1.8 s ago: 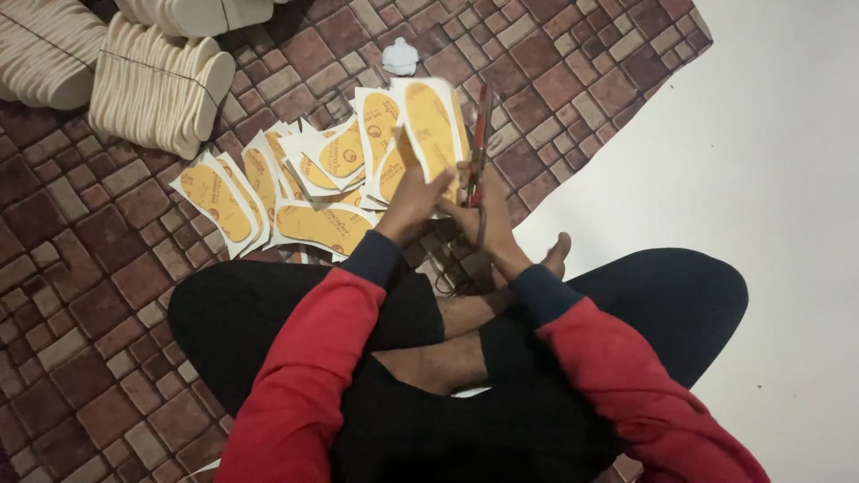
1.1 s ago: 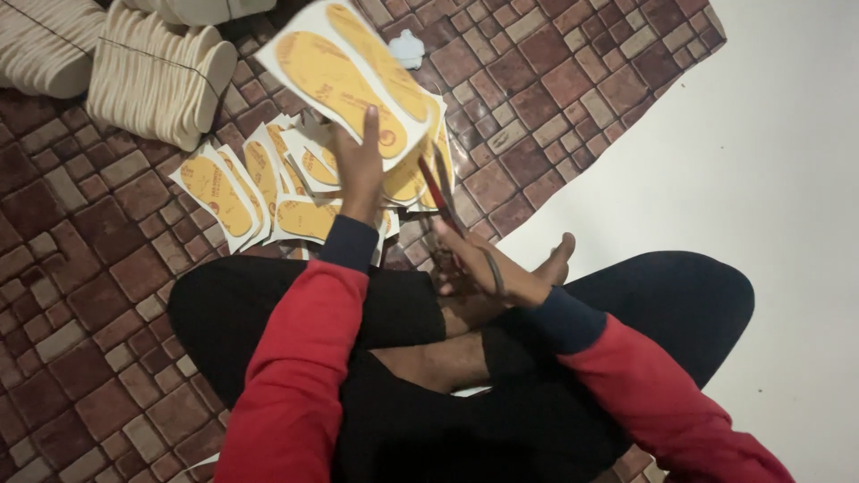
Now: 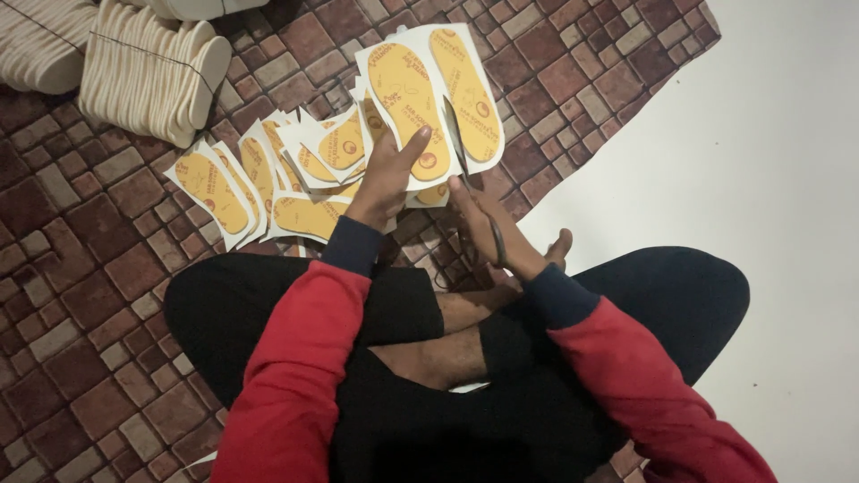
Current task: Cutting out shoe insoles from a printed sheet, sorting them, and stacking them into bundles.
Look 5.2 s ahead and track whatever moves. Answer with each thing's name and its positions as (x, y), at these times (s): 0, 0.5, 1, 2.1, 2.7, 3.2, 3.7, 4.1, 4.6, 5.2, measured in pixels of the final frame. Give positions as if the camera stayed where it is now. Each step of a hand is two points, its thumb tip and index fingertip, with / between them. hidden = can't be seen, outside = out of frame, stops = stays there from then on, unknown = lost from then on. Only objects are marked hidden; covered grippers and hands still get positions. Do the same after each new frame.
red-bladed scissors: (467, 181) (457, 185) (466, 176) (497, 161) (486, 166) (499, 167) (532, 162) (528, 155) (493, 203) (493, 203)
white sheet with yellow insole print: (416, 107) (402, 117) (415, 129) (438, 156) (433, 162) (433, 165) (425, 161) (427, 152) (379, 127) hidden
yellow insole cutout with copper backing: hidden hidden hidden (496, 115) (496, 115) (496, 115) (496, 115) (469, 139) (383, 144) (370, 197)
large stack of yellow insole cutouts: (346, 145) (346, 145) (346, 145) (346, 145) (346, 145) (346, 145) (346, 145) (346, 145) (346, 145) (326, 181)
left hand: (429, 127)/(427, 116) (396, 101)/(407, 100) (424, 118)/(432, 119) (454, 150)/(457, 149) (445, 159)/(449, 159) (447, 160)/(448, 162) (444, 181)/(432, 162) (445, 181)/(422, 148) (399, 133)/(369, 121) (402, 169)/(372, 141)
right hand: (447, 169)/(444, 224) (438, 174)/(435, 228) (440, 158)/(428, 211) (463, 145)/(452, 206) (457, 145)/(456, 203) (464, 151)/(462, 194) (520, 178)/(541, 158) (472, 155)/(504, 133) (409, 162)/(419, 140) (407, 146)/(427, 143)

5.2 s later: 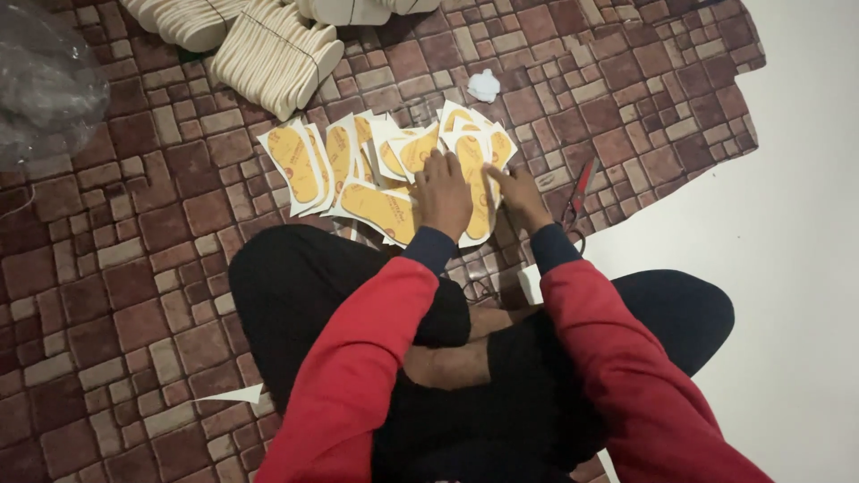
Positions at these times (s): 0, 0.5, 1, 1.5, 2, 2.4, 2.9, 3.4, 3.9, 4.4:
yellow insole cutout with copper backing: (474, 185) (483, 202) (489, 207) hidden hidden hidden hidden hidden hidden hidden
large stack of yellow insole cutouts: (459, 161) (467, 178) (479, 185) (502, 174) (510, 180) (525, 167) (560, 163) (530, 185) (505, 199) (517, 147)
left hand: (467, 184)/(448, 154) (469, 177)/(428, 167) (466, 166)/(432, 161) (463, 192)/(448, 152) (461, 212)/(485, 154) (473, 212)/(491, 154) (484, 216)/(473, 177) (494, 225)/(488, 188) (508, 181)/(478, 184) (511, 203)/(498, 133)
right hand: (474, 166)/(489, 169) (464, 166)/(487, 179) (467, 163)/(480, 176) (497, 156)/(507, 155) (505, 164)/(514, 156) (526, 149)/(536, 146) (566, 144)/(564, 149) (533, 163)/(538, 166) (498, 177)/(513, 167) (490, 202)/(497, 169)

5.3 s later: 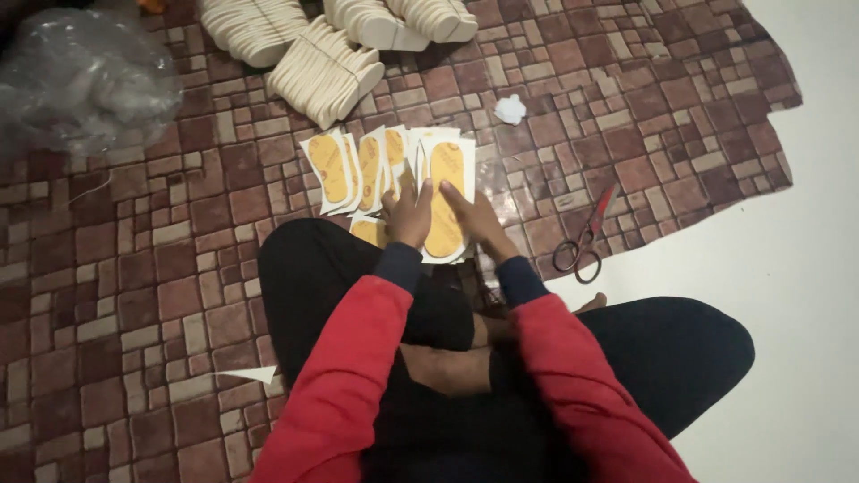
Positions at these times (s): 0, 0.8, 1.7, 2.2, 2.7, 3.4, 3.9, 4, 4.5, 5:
large stack of yellow insole cutouts: (444, 195) (467, 202) (469, 209) (469, 202) (469, 199) (451, 182) (483, 215) (484, 211) (493, 202) (499, 207)
left hand: (430, 178)/(412, 184) (488, 177)/(457, 187) (474, 171)/(458, 198) (482, 172)/(474, 189) (483, 189)/(481, 200) (460, 161)/(460, 166) (497, 207)/(448, 185) (493, 207)/(442, 184) (510, 202)/(458, 168) (524, 247)/(507, 167)
right hand: (422, 182)/(440, 189) (464, 201)/(462, 196) (460, 207)/(469, 192) (454, 196)/(474, 174) (492, 158)/(477, 158) (502, 275)/(507, 268) (509, 179)/(531, 158) (512, 181)/(527, 171) (516, 192)/(537, 185) (513, 236)/(527, 235)

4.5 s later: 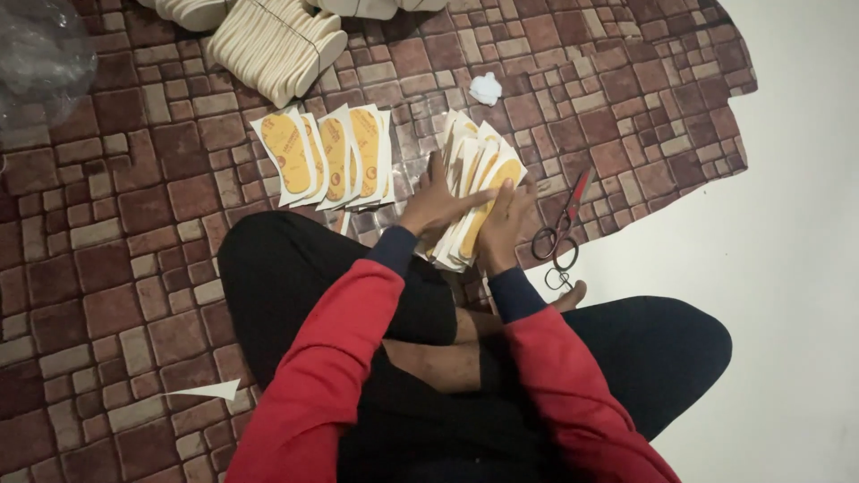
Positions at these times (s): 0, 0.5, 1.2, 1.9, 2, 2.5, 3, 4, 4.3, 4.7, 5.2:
large stack of yellow insole cutouts: (476, 190) (479, 194) (483, 182) (470, 186) (478, 188) (466, 184) (464, 184) (466, 191) (468, 189) (475, 177) (483, 157)
small pile of yellow insole cutouts: (326, 157) (326, 157) (326, 157) (326, 157) (326, 157) (341, 145) (369, 141) (395, 146) (413, 125) (469, 117) hidden
left hand: (498, 193)/(437, 153) (506, 236)/(486, 151) (495, 225)/(500, 139) (481, 201)/(471, 177) (494, 200)/(472, 180) (326, 132)/(273, 138) (359, 142)/(326, 138) (415, 157)/(377, 152) (425, 153)/(389, 131) (466, 147)/(473, 104) (506, 131)/(491, 103)
right hand: (502, 180)/(522, 172) (494, 225)/(506, 222) (546, 195)/(554, 175) (476, 146)/(474, 138) (474, 139)/(472, 138) (464, 155)/(471, 148) (458, 155)/(469, 149) (454, 163)/(463, 156) (457, 164)/(465, 152) (471, 166)/(470, 140) (554, 159)/(561, 159)

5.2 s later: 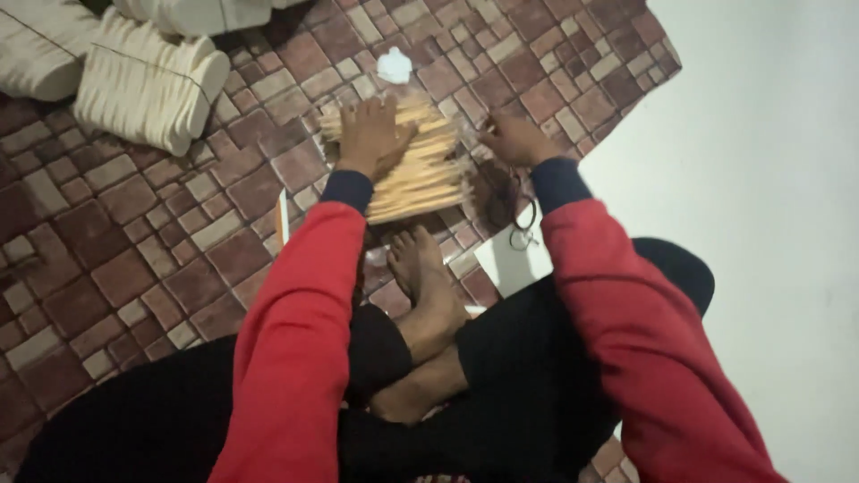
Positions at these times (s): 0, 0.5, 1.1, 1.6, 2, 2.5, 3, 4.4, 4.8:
large stack of yellow insole cutouts: (400, 158) (405, 161) (402, 162) (394, 169) (388, 168) (388, 168) (389, 169) (372, 169) (380, 169)
black rubber band: (521, 239) (521, 239) (519, 218) (420, 74) (386, 89) (374, 85) (406, 96) (389, 162) (391, 167)
left hand: (415, 123)/(392, 96) (423, 119)/(392, 113) (419, 116)/(391, 112) (377, 100)/(369, 110) (377, 102)/(382, 68) (359, 81)/(360, 76) (374, 97)/(368, 113) (355, 100)/(326, 96) (336, 130)/(330, 137)
right hand: (476, 135)/(485, 131) (526, 225)/(538, 221) (496, 200)/(503, 189) (422, 73)/(428, 69) (387, 82)/(390, 80) (385, 88)/(394, 89) (446, 55)/(443, 68) (417, 220)/(424, 226) (397, 216)/(414, 213)

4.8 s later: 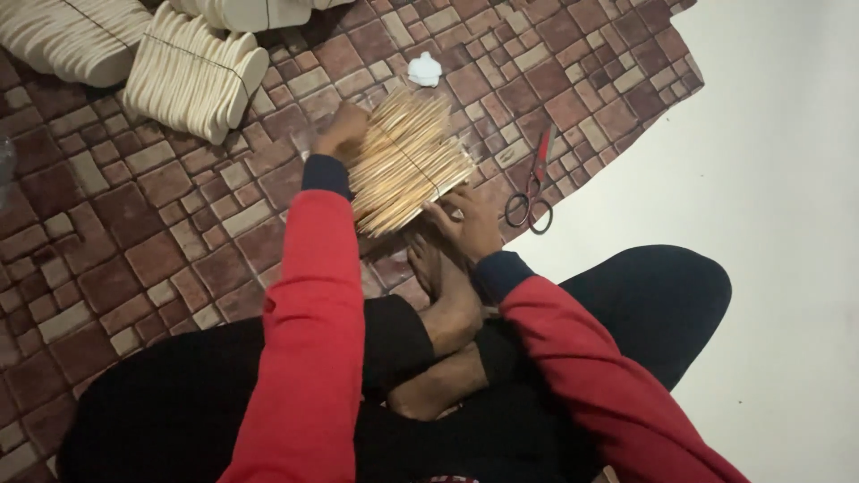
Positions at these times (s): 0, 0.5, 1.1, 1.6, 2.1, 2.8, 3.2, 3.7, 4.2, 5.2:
large stack of yellow insole cutouts: (405, 164) (406, 159) (410, 148) (417, 117) (421, 116) (253, 227) (254, 235) (236, 202) stops
black rubber band: (415, 164) (408, 139) (411, 135) hidden hidden (262, 210) (264, 218) (265, 218) (265, 218) hidden
tied bundle of cream insoles: (193, 74) (193, 74) (193, 74) (193, 74) (193, 74) (193, 74) (193, 74) (204, 64) (214, 82) (411, 67)
left hand: (362, 126)/(356, 133) (365, 130)/(361, 130) (386, 113)/(359, 124) (387, 138)/(355, 85) (384, 147)/(359, 89) (235, 206)/(197, 194) (233, 177)/(185, 167) (183, 46)/(152, 42) (186, 51)/(115, 37) (406, 29)/(338, 15)
right hand: (422, 207)/(438, 206) (446, 159)/(462, 157) (439, 148)/(448, 145) (448, 153)/(460, 102) (442, 149)/(461, 117) (288, 220)/(321, 216) (293, 187)/(323, 184) (213, 45)/(269, 64) (199, 62)/(251, 71) (432, 45)/(444, 53)

